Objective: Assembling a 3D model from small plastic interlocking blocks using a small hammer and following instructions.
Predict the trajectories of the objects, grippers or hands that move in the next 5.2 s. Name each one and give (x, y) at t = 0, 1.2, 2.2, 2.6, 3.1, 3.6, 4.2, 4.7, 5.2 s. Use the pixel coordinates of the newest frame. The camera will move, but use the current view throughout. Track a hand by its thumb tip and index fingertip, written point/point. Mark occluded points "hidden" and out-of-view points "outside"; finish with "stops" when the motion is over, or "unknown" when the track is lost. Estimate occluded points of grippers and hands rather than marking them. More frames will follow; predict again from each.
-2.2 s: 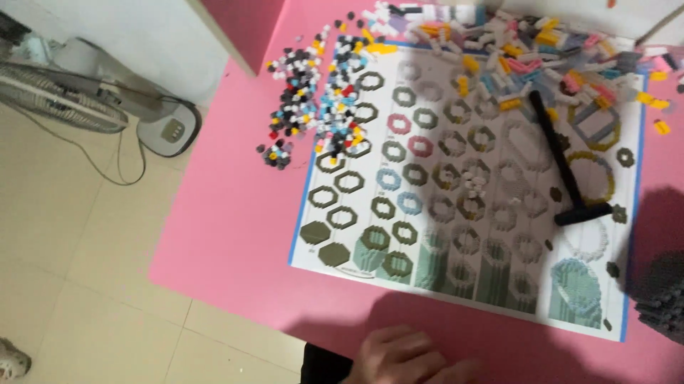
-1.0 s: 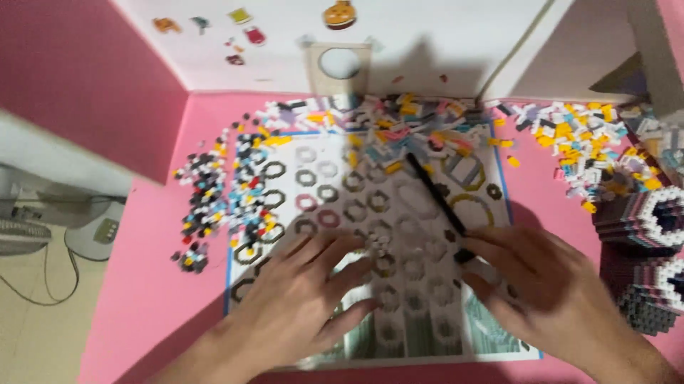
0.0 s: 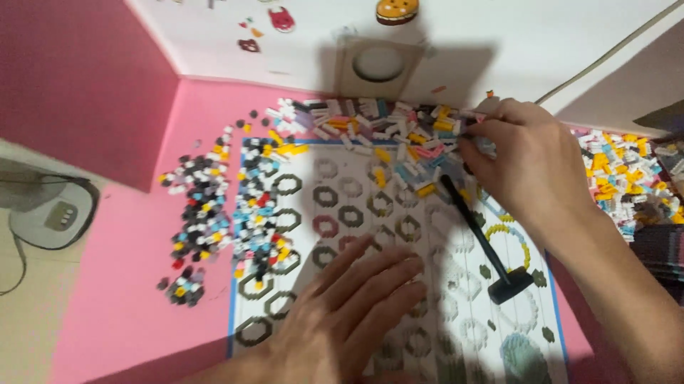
bunch of small grey blocks: hidden hidden (346, 245) (343, 246) (348, 267) (350, 270) (352, 255) (345, 255) (348, 263)
left hand: (417, 359)/(423, 286) (333, 254)/(333, 202) (274, 204)/(367, 192) (274, 206)/(363, 193) (276, 220)/(379, 204) (237, 221)/(384, 216) (259, 216)/(381, 200) (260, 212)/(377, 203) (266, 217)/(383, 207)
right hand: (467, 137)/(468, 134) (439, 121)/(440, 111) (424, 119)/(426, 113) (421, 127)/(423, 122) (426, 114)/(424, 122) (368, 204)/(359, 200) (444, 119)/(443, 107) (448, 105)/(453, 102) (454, 136)/(452, 129)

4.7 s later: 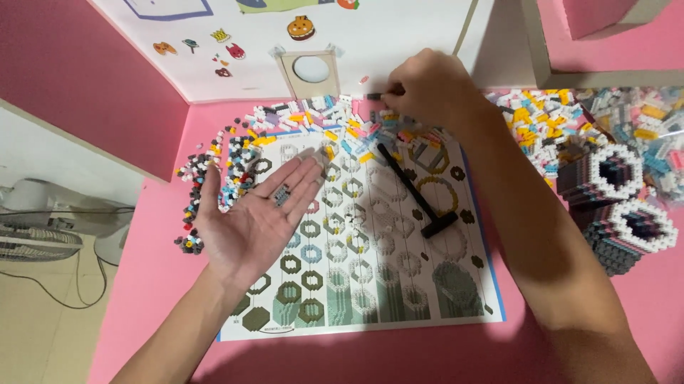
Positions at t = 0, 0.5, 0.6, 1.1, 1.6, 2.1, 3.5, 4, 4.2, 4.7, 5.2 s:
bunch of small grey blocks: (281, 195) (283, 200) (282, 198) (283, 201) (288, 208) (288, 206) (282, 202) (281, 204) stops
right hand: (390, 91)/(396, 88) (379, 110)/(381, 106) (392, 109)/(393, 108) (367, 132)/(370, 122) (360, 109)/(378, 111) (343, 114)/(349, 113) (384, 99)/(412, 105) (384, 111)/(398, 105) (378, 109)/(399, 110) (378, 102)/(394, 96) (353, 106)/(357, 91)

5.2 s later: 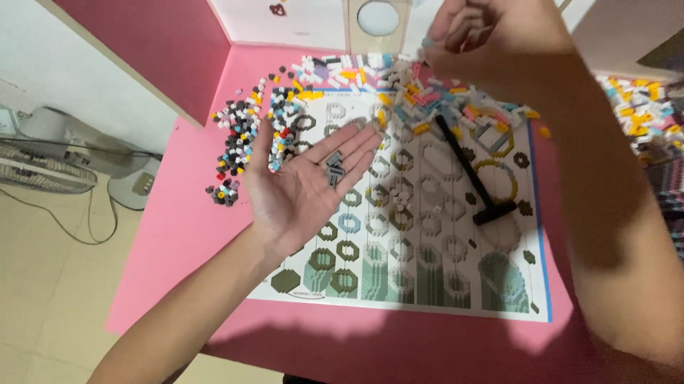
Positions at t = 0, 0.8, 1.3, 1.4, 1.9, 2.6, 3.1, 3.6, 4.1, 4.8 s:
left hand: (265, 115)/(362, 122) (265, 114)/(368, 123) (264, 115)/(361, 125) (264, 115)/(360, 121) (267, 116)/(331, 145) (294, 124)/(332, 174) (416, 290)/(382, 256) (408, 253)/(406, 208) (394, 215)/(367, 227) (359, 170)/(360, 145)
right hand: (428, 63)/(438, 44) (406, 88)/(403, 64) (418, 86)/(406, 72) (424, 78)/(426, 70) (409, 65)/(452, 87) (400, 95)/(437, 105) (425, 150)/(432, 139) (438, 214)/(442, 211) (425, 223)/(435, 221) (435, 195)/(449, 197)

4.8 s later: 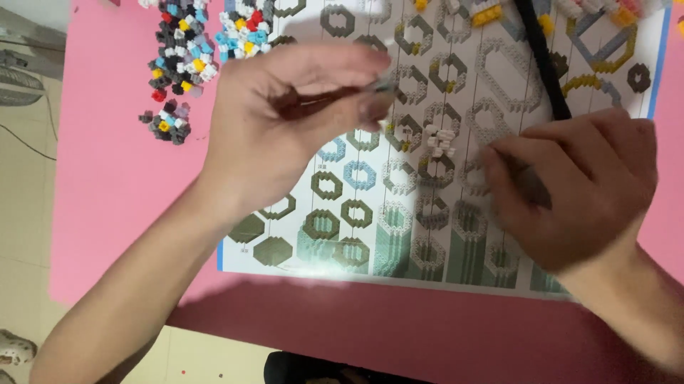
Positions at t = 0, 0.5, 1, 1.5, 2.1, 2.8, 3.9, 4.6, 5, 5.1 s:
long grey block: (379, 84) (377, 182) (375, 255) (373, 259) (385, 253) (383, 248) (377, 246) (392, 296) (390, 288) (387, 281)
small white block: hidden hidden hidden hidden hidden hidden hidden (451, 301) (457, 300) (461, 289)
left hand: (375, 114)/(380, 68) (393, 190)/(392, 181) (388, 267)/(380, 246) (377, 276)/(366, 239) (363, 261)/(381, 251) (359, 256)/(378, 250) (369, 248)/(367, 246) (380, 302)/(387, 279) (390, 308)/(398, 277) (394, 298)/(401, 267)
right hand: (481, 144)/(503, 149) (483, 170)/(502, 168) (425, 278)/(416, 267) (429, 271)/(432, 248) (428, 253)/(430, 239) (414, 258)/(407, 254) (397, 259)/(401, 246) (457, 314)/(452, 287) (456, 310)/(454, 283) (457, 300)/(461, 275)

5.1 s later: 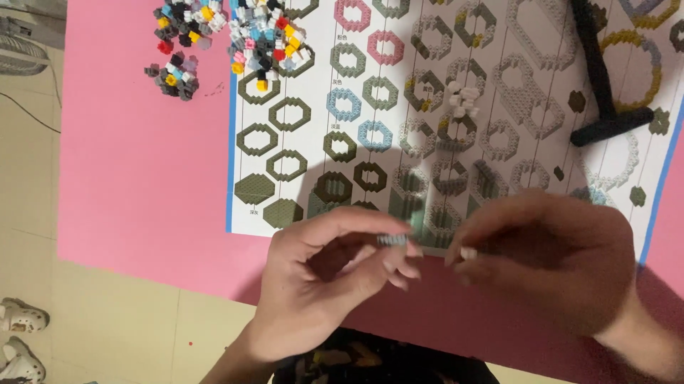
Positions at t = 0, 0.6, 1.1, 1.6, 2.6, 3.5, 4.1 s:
long grey block: (392, 240) (421, 252) (432, 265) (443, 268) (427, 215) (476, 243) (475, 241)
small white block: (468, 253) (461, 251) (455, 261) (468, 267) (486, 212) (499, 239) (497, 242)
left hand: (398, 258)/(407, 227) (418, 277)/(428, 240) (432, 296)/(436, 257) (451, 297)/(446, 260) (427, 247)/(433, 205) (476, 260)/(480, 236) (479, 259)/(472, 241)
right hand: (463, 266)/(468, 240) (460, 257)/(459, 238) (460, 266)/(462, 249) (483, 265)/(477, 253) (485, 224)/(483, 202) (502, 248)/(507, 232) (503, 247)/(502, 233)

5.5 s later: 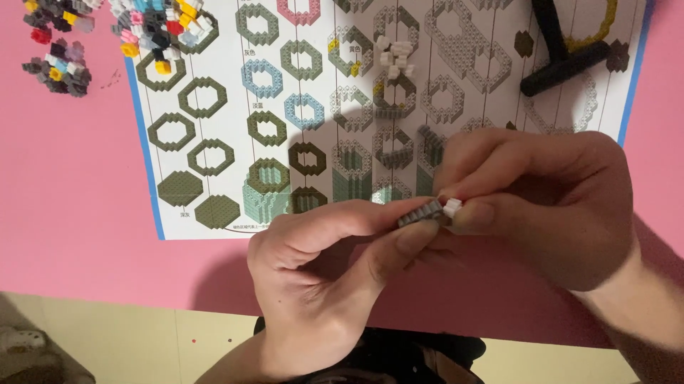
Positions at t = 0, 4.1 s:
long grey block: (420, 213) (385, 227)
small white block: (452, 207) (415, 235)
left hand: (425, 236)/(422, 210) (394, 223)/(390, 210)
right hand: (458, 214)/(457, 206) (421, 233)/(412, 216)

